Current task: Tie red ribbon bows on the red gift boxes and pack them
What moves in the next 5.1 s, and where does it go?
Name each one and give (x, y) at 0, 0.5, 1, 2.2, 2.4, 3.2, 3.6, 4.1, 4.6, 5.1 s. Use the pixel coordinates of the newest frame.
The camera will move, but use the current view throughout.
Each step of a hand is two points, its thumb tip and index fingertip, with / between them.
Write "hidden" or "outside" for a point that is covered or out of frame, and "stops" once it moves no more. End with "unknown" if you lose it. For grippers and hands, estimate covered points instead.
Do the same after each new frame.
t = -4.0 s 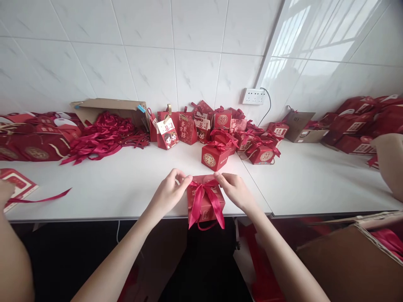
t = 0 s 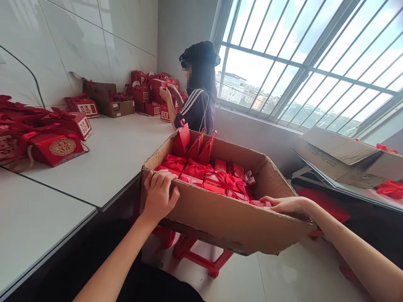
left hand: (174, 187)/(177, 178) (162, 191)/(167, 172) unknown

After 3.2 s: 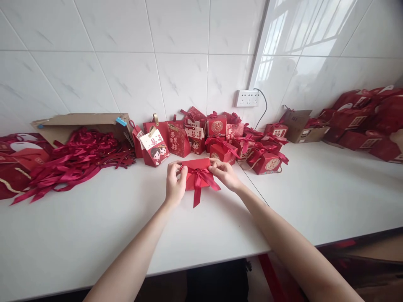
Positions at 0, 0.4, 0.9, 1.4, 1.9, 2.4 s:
left hand: (184, 167)/(183, 173) (186, 168)/(183, 173) (185, 167)/(181, 163) (186, 168)/(180, 165) (186, 168)/(183, 170) (185, 168)/(183, 172)
right hand: (209, 167)/(217, 175) (214, 161)/(216, 162) (200, 188)/(194, 187) (188, 204)/(185, 196) (211, 164)/(216, 171) (209, 175)/(214, 157)

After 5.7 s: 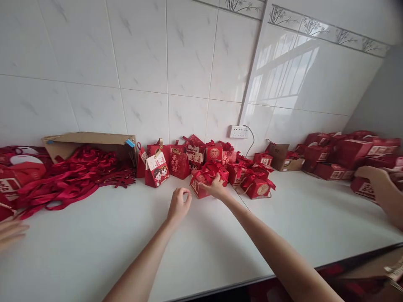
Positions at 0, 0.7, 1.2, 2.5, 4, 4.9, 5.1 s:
left hand: (188, 194)/(189, 194) (190, 184)/(187, 179) (192, 192)/(188, 180) (189, 185)/(183, 184) (195, 194)/(194, 193) (197, 192)/(193, 194) (200, 194)/(195, 194)

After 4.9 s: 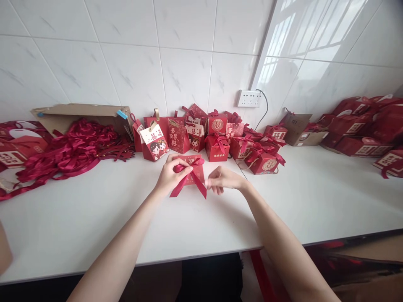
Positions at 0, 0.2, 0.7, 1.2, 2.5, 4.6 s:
red hexagonal gift box with lettered lid and bow: (189, 171) (191, 171) (192, 169) (192, 168) (197, 164) hidden
left hand: (192, 167)/(188, 169) (195, 170)/(190, 169) (187, 163)/(184, 167) (183, 161)/(180, 168) (198, 176)/(194, 180) (193, 173)/(188, 178)
right hand: (201, 183)/(207, 187) (201, 171)/(205, 163) (203, 164)/(209, 174) (204, 161)/(212, 172) (195, 181)/(208, 149) (254, 159)/(268, 147)

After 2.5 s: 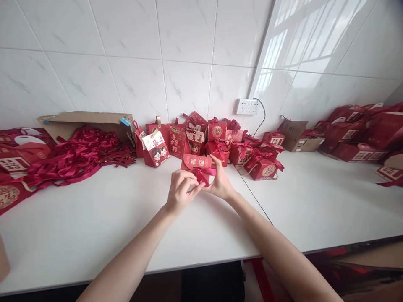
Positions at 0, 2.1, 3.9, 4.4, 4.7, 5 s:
red hexagonal gift box with gold emblem and cord handle: (263, 167) (261, 162) (186, 172) (194, 167) (193, 168) (192, 170)
right hand: (196, 187)/(209, 155) (254, 165)/(267, 153) (199, 172)/(203, 163) (210, 166)/(207, 169) (204, 171)/(207, 171) (203, 173)/(206, 173)

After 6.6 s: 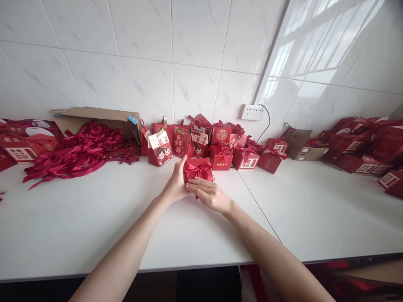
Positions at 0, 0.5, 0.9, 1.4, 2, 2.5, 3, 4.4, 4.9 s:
red hexagonal gift box with gold emblem and cord handle: (198, 172) (201, 174) (202, 173) (201, 174) (201, 173) (201, 173) (201, 173) outside outside
left hand: (195, 185)/(186, 154) (197, 188)/(190, 157) (175, 161)/(185, 161) (190, 170)/(187, 174) (188, 169)/(184, 176) stops
right hand: (195, 193)/(182, 189) (214, 164)/(219, 176) (210, 167)/(218, 175) (207, 171)/(215, 177) (212, 166)/(217, 174) (212, 166)/(217, 173) (201, 185)/(209, 157) outside outside

